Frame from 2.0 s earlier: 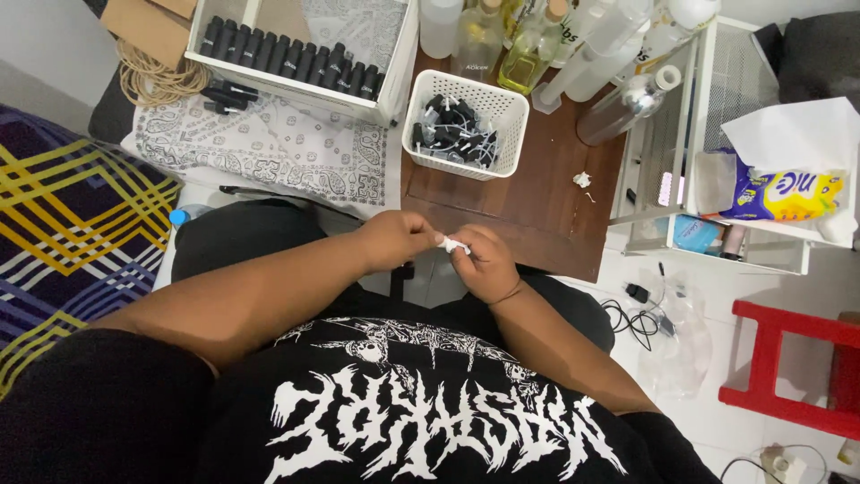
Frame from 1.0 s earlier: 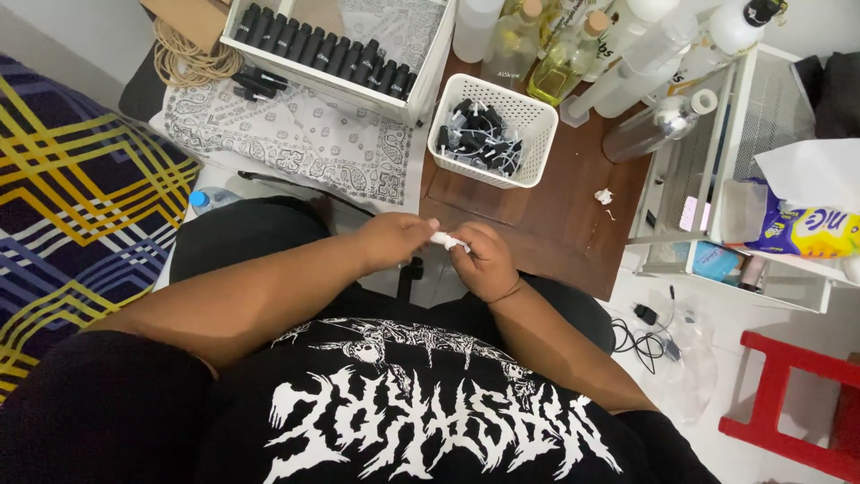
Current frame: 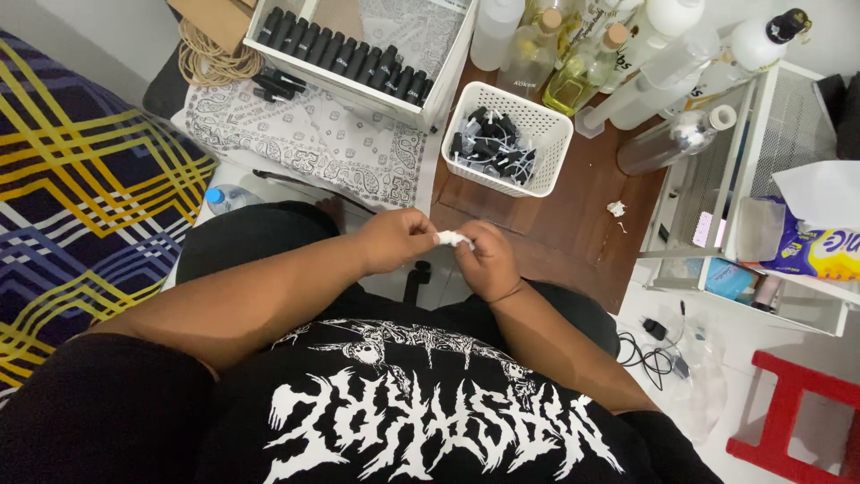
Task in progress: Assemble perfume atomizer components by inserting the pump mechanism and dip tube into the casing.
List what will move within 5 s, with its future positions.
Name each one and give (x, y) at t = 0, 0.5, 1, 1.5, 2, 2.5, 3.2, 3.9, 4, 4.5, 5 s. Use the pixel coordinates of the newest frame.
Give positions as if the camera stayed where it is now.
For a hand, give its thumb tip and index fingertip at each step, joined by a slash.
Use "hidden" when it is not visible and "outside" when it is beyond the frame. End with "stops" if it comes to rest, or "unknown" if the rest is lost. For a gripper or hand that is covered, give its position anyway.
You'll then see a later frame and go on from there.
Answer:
crumpled white tissue: (451, 238) (440, 250) (448, 249) (451, 239) (440, 250) (446, 244) (453, 235) (450, 230) (452, 228) (440, 232) (465, 223)
black atomizer pump: hidden (421, 246) (422, 241) (423, 236) (416, 227) (416, 228) (415, 238) (414, 247) (412, 244) (411, 234) (387, 187)
small clear plastic cap: (441, 238) (430, 250) (436, 248) (443, 246) (438, 234) (436, 233) (447, 237) (440, 231) (438, 225) (437, 211) (403, 154)
left hand: (433, 236)/(433, 238) (435, 267)/(434, 253) (443, 269)/(446, 245) (444, 246)/(445, 228) (439, 233)/(437, 223) (433, 234)/(435, 223) (444, 242)/(444, 234) (436, 224)/(439, 222) (436, 220)/(440, 218) (431, 203)/(433, 206) (395, 147)/(401, 152)
right hand: (458, 238)/(455, 233) (446, 250)/(445, 248) (452, 257)/(451, 255) (451, 249)/(446, 245) (443, 254)/(443, 254) (453, 241)/(453, 239) (460, 233)/(460, 233) (454, 233)/(449, 227) (454, 232)/(448, 226) (450, 235)/(443, 230) (470, 227)/(466, 226)

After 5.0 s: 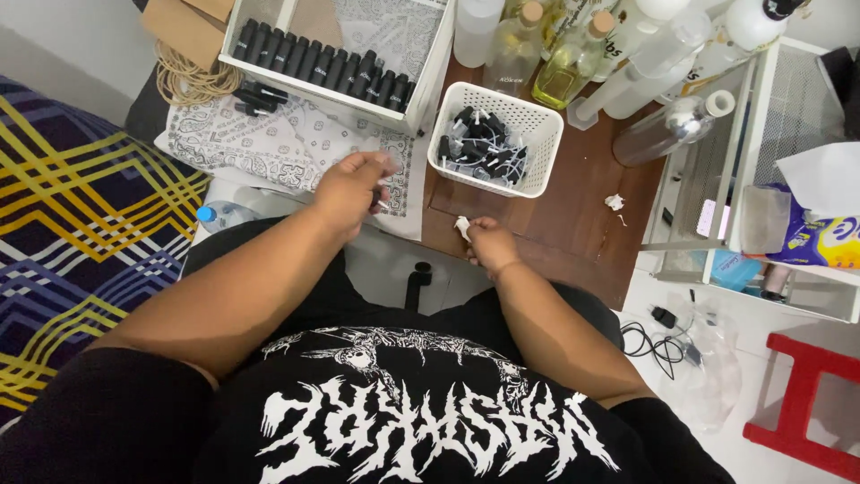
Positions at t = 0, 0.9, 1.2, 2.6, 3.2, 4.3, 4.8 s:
crumpled white tissue: (462, 226) (462, 231) (470, 233) (493, 233) (477, 199) (517, 232) (464, 269)
black atomizer pump: (376, 199) (428, 174) (449, 167) (271, 127) hidden hidden hidden
small clear plastic cap: (391, 164) (446, 138) hidden hidden hidden hidden hidden
thin translucent dip tube: hidden hidden hidden hidden hidden (460, 234) (477, 232)
left hand: (381, 158)/(388, 162) (443, 136)/(443, 144) (458, 146)/(453, 134) (275, 127)/(271, 120) (349, 187)/(358, 205) (437, 265)/(428, 290) (437, 276)/(426, 298)
right hand: (468, 230)/(464, 228) (466, 236)/(463, 236) (474, 236)/(471, 234) (498, 235)/(498, 231) (480, 205)/(482, 198) (522, 233)/(515, 230) (453, 264)/(454, 255)

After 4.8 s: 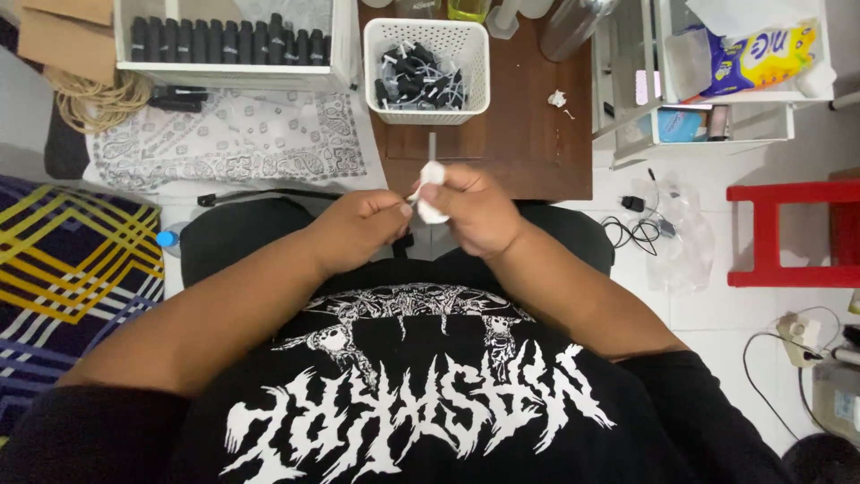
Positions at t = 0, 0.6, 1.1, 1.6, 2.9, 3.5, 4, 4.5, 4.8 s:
crumpled white tissue: (431, 191) (411, 195) (450, 145) (369, 185) (363, 181) (361, 188) (370, 184) (362, 176) (364, 178)
black atomizer pump: hidden hidden (336, 220) (351, 220) (361, 190) hidden hidden (348, 186) (347, 184)
thin translucent dip tube: (433, 151) (407, 149) (387, 153) (371, 156) hidden hidden hidden hidden hidden
left hand: (409, 207)/(406, 231) (395, 203)/(391, 229) (351, 201)/(346, 215) (367, 200)/(369, 212) (361, 187)/(357, 178) (359, 183)/(356, 184) (374, 197)/(364, 189) (359, 181)/(357, 183) (363, 192)/(357, 177)
right hand: (419, 189)/(418, 181) (405, 202)/(403, 192) (447, 132)/(442, 132) (356, 191)/(355, 198) (360, 184)/(356, 168) (355, 193)/(355, 181) (373, 181)/(375, 189) (363, 174)/(365, 187) (367, 174)/(364, 187)

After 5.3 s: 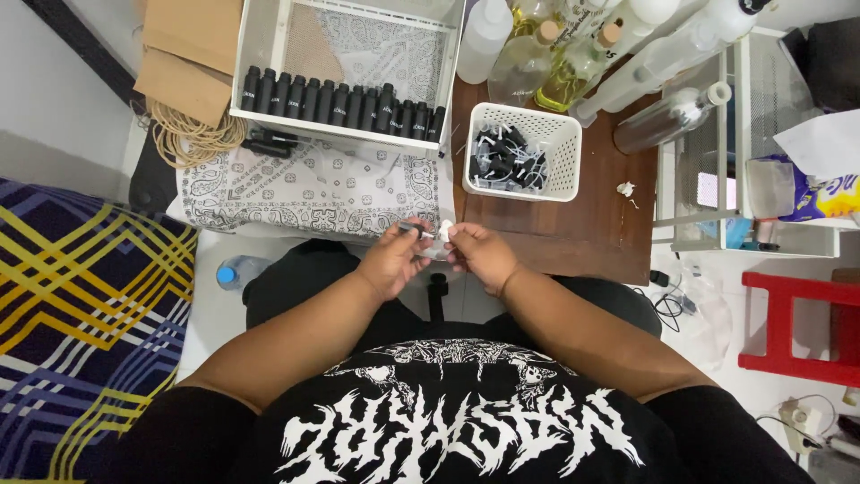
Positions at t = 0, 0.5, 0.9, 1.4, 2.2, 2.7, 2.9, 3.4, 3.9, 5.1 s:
crumpled white tissue: (446, 231) (445, 234) (448, 248) (471, 285) (505, 304) (575, 250) (549, 266) (552, 286) (603, 295) (547, 331)
black atomizer pump: (411, 231) (416, 227) (410, 231) (455, 278) (460, 267) (464, 259) (481, 235) (510, 254) (541, 271) (487, 294)
left hand: (418, 230)/(420, 220) (428, 233)/(427, 223) (408, 224)/(418, 219) (463, 283)/(456, 275) (500, 304)/(474, 289) (461, 260)/(467, 278) (493, 244)/(491, 242) (536, 269)/(522, 261) (549, 300)/(548, 287) (539, 322)/(505, 305)
right hand: (450, 230)/(444, 236) (447, 237)/(445, 229) (452, 252)/(448, 244) (460, 262)/(460, 275) (486, 276)/(494, 303) (587, 218)/(566, 241) (555, 239)/(536, 246) (530, 285)/(539, 253) (606, 295)/(611, 284) (527, 335)/(525, 312)

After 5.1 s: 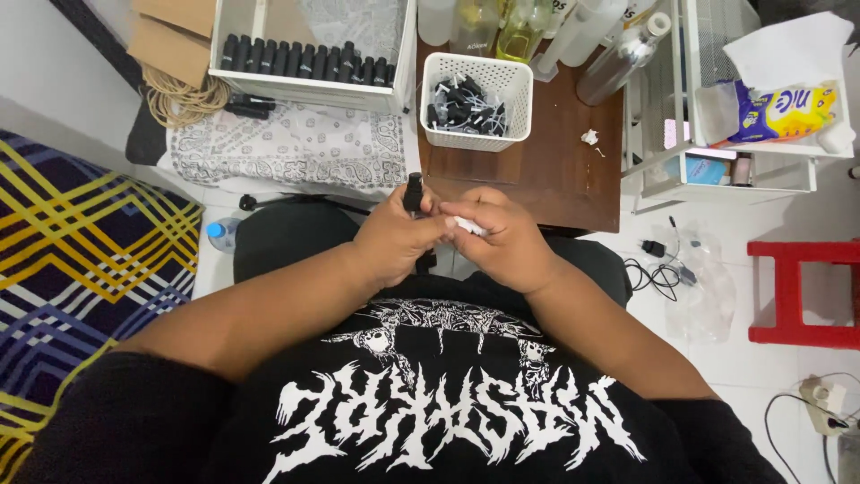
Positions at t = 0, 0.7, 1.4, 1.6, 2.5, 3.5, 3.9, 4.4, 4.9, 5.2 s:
crumpled white tissue: (466, 225) (428, 215) (525, 205) (537, 203) (500, 214) (485, 215) (492, 218) (492, 220) (479, 223) (488, 211)
black atomizer pump: (413, 194) (373, 186) (459, 167) (464, 175) (449, 187) (442, 181) (455, 191) (462, 193) (457, 186) (474, 195)
small clear plastic cap: hidden hidden (485, 197) (492, 201) (476, 205) (469, 208) (475, 213) hidden hidden hidden
left hand: (462, 219)/(431, 206) (419, 216)/(395, 200) (496, 202)/(476, 180) (509, 211)/(482, 188) (475, 205)/(468, 197) (459, 198)/(465, 192) (469, 207)/(472, 202) (473, 210)/(470, 210) (467, 203)/(469, 217) (479, 200)/(467, 199)
right hand: (450, 230)/(443, 205) (415, 226)/(408, 210) (515, 210)/(517, 196) (528, 204)/(530, 193) (499, 213)/(499, 206) (498, 217)/(489, 197) (494, 216)/(491, 201) (486, 221)/(487, 206) (487, 229)/(488, 218) (484, 215)/(483, 218)

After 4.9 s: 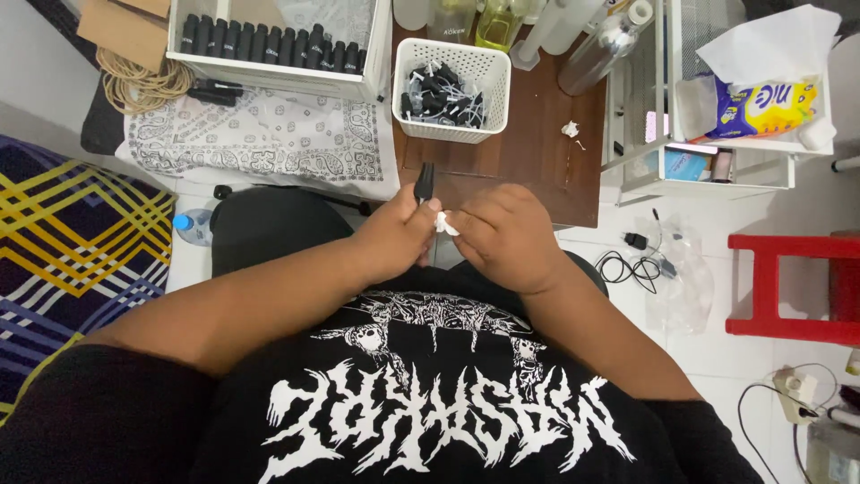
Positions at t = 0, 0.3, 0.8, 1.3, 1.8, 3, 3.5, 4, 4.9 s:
crumpled white tissue: (445, 223) (455, 210) (458, 201) (459, 212) (458, 208) (501, 214) (474, 235) (492, 205) (445, 200)
black atomizer pump: (425, 183) (439, 194) (401, 162) (454, 224) (434, 186) (474, 192) (444, 193) (449, 218) (431, 220)
small clear plastic cap: hidden hidden (443, 197) hidden hidden (433, 221) hidden hidden hidden
left hand: (435, 201)/(437, 214) (443, 200)/(432, 198) (414, 182)/(427, 195) (444, 225)/(440, 211) (438, 200)/(429, 202) (436, 208)/(454, 209) (438, 189)/(453, 193) (465, 227)/(458, 230) (449, 231)/(433, 231)
right hand: (453, 228)/(453, 218) (450, 214)/(450, 218) (468, 207)/(467, 197) (456, 219)/(460, 222) (454, 214)/(452, 207) (469, 205)/(480, 186) (436, 223)/(436, 199) (490, 216)/(512, 182) (454, 215)/(449, 194)

